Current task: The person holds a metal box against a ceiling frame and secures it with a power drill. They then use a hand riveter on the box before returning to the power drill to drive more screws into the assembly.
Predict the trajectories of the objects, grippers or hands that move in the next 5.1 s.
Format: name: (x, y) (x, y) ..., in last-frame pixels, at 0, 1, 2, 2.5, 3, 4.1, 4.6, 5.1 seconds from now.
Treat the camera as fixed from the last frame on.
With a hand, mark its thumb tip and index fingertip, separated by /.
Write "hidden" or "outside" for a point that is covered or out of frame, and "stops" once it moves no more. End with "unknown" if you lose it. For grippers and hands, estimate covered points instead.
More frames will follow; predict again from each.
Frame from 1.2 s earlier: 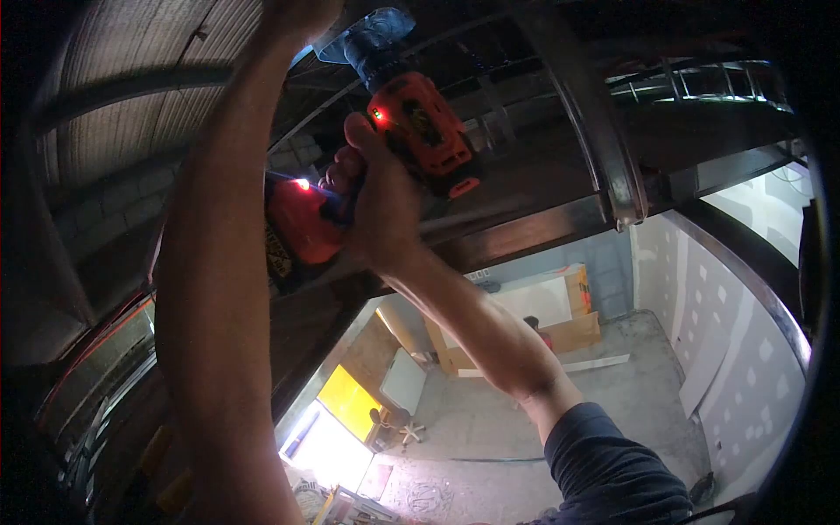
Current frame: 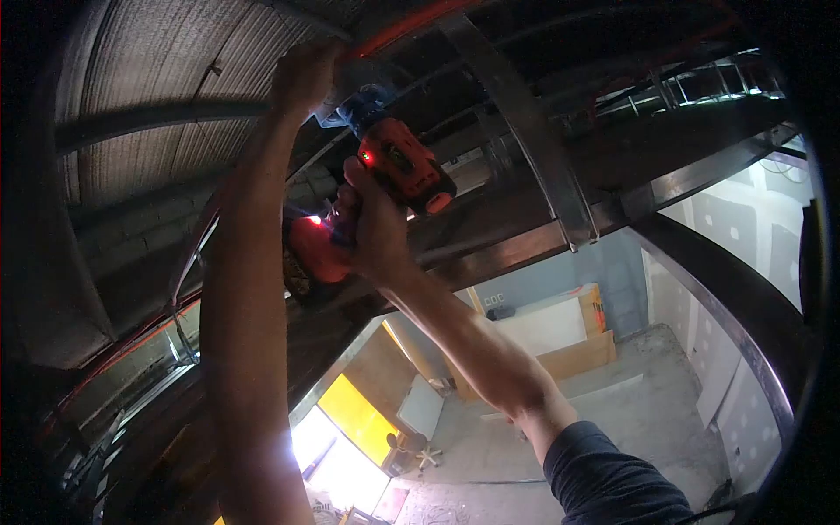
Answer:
red and black cordless drill: (365, 192) (369, 195) (365, 201) (365, 199) (368, 194) (381, 199) (419, 201) (494, 207)
left hand: (334, 58)/(342, 48) (331, 54)/(337, 47) (330, 54)/(338, 46) (333, 53)/(337, 47) (332, 55)/(337, 44) (341, 59)/(344, 54) (358, 18)/(355, 24) outside
right hand: (348, 166)/(355, 191) (358, 166)/(364, 194) (353, 173)/(356, 198) (352, 174)/(358, 200) (355, 166)/(362, 193) (368, 175)/(370, 198) (420, 157)/(426, 182) (454, 201)/(439, 204)

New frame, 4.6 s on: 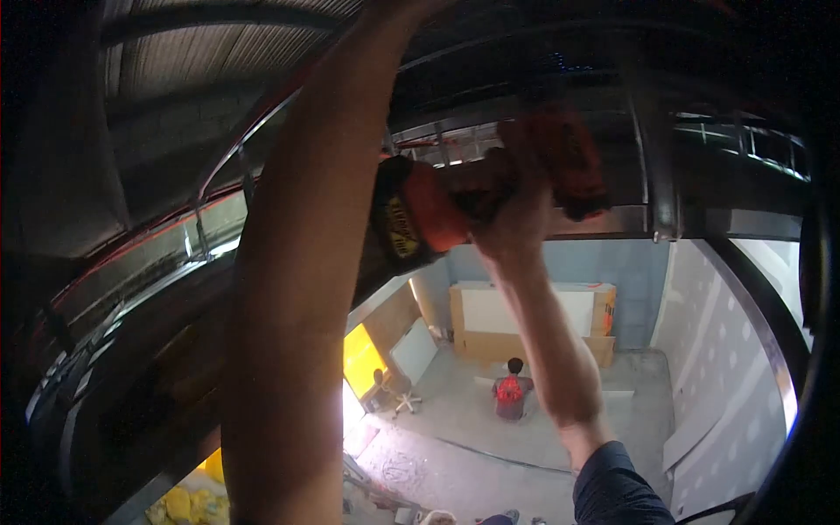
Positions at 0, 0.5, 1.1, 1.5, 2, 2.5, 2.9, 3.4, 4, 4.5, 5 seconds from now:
red and black cordless drill: (492, 184) (577, 226) (437, 223) (216, 201) (235, 277) (248, 295) (248, 295) (248, 295) (248, 295) hidden hidden
left hand: outside outside (479, 481)/(480, 460) outside outside outside outside outside outside outside outside
right hand: (508, 134)/(508, 167) (536, 203)/(517, 199) (464, 109)/(428, 109) (192, 242)/(197, 218) (237, 298)/(238, 285) (285, 277)/(287, 268) (334, 260)/(335, 254) (335, 263)/(338, 258) (296, 265)/(298, 259) (181, 343)/(180, 333) (169, 337)/(165, 325)

